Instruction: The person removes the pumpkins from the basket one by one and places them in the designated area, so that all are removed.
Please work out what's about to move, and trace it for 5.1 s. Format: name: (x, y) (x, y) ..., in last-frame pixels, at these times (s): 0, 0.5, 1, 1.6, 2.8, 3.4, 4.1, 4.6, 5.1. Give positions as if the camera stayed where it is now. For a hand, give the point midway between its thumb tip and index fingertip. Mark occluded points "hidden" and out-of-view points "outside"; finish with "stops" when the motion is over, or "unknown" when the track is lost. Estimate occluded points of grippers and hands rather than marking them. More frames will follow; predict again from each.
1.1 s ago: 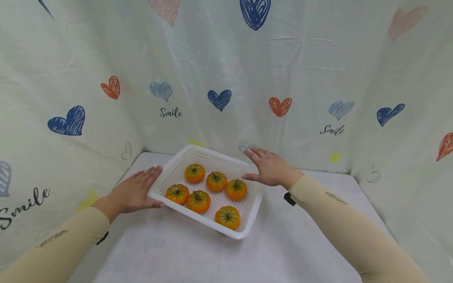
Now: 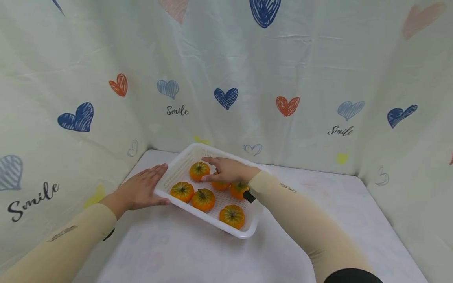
small orange pumpkin: (203, 200) (203, 200) (203, 200) (202, 201) (202, 199) (208, 188) (232, 174) (259, 166) (291, 165)
right hand: (199, 171) (195, 184) (197, 198) (197, 203) (198, 201) (203, 190) (229, 173) (257, 166) (291, 166)

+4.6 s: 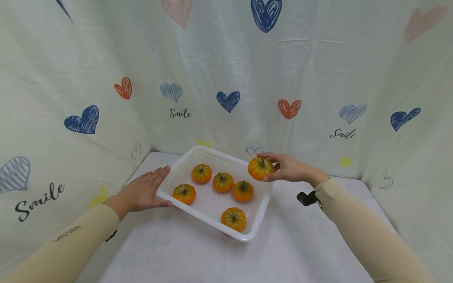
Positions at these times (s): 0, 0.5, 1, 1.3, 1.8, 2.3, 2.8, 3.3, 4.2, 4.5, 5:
small orange pumpkin: (260, 168) (293, 168) (302, 175) (299, 178) (293, 182) stops
right hand: (258, 169) (292, 168) (301, 176) (299, 178) (293, 183) (293, 184) (293, 184) (294, 185) (305, 185) (309, 168) (274, 140)

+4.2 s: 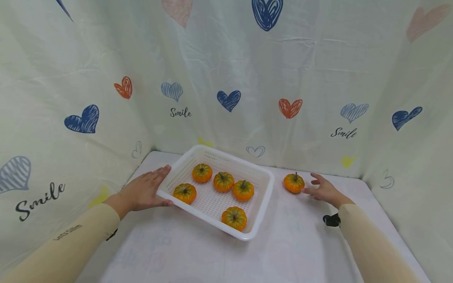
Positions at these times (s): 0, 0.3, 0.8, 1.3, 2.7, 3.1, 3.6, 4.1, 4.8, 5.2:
small orange pumpkin: (185, 193) (185, 193) (185, 193) (185, 193) (185, 193) (184, 193) (184, 193) (184, 193) (194, 182) (204, 174)
right hand: (306, 184) (310, 167) (274, 139) (225, 147) (183, 188) (181, 193) (180, 193) (181, 194) (190, 183) (202, 174)

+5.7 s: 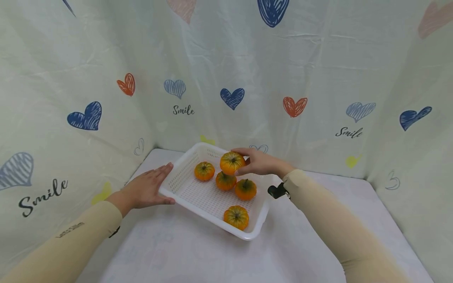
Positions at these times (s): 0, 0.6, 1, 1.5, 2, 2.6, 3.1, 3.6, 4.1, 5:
small orange pumpkin: (232, 164) (260, 160) (278, 163) (295, 170) (306, 175) (316, 176) (322, 178) (323, 180) (318, 184) (317, 184)
right hand: (230, 163) (259, 160) (277, 164) (296, 171) (305, 174) (316, 176) (322, 178) (326, 181) (322, 185) (319, 185)

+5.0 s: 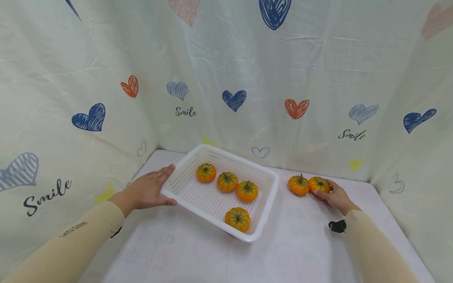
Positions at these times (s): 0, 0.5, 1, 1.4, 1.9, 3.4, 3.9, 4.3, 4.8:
right hand: (322, 187) (322, 187) (322, 188) (324, 189) (336, 183) (238, 145) (224, 156) (221, 164) (222, 168)

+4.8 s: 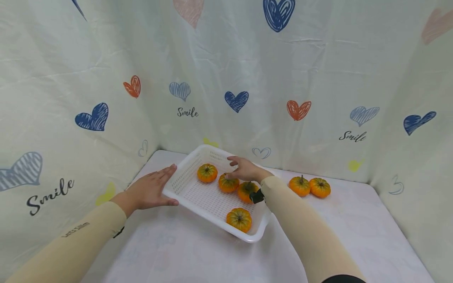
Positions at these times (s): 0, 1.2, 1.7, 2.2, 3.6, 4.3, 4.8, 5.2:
small orange pumpkin: (229, 183) (221, 188) (218, 190) (217, 190) (228, 172) (240, 167) (251, 169) (261, 170)
right hand: (224, 169) (218, 183) (213, 191) (212, 191) (223, 171) (237, 167) (248, 168) (258, 170)

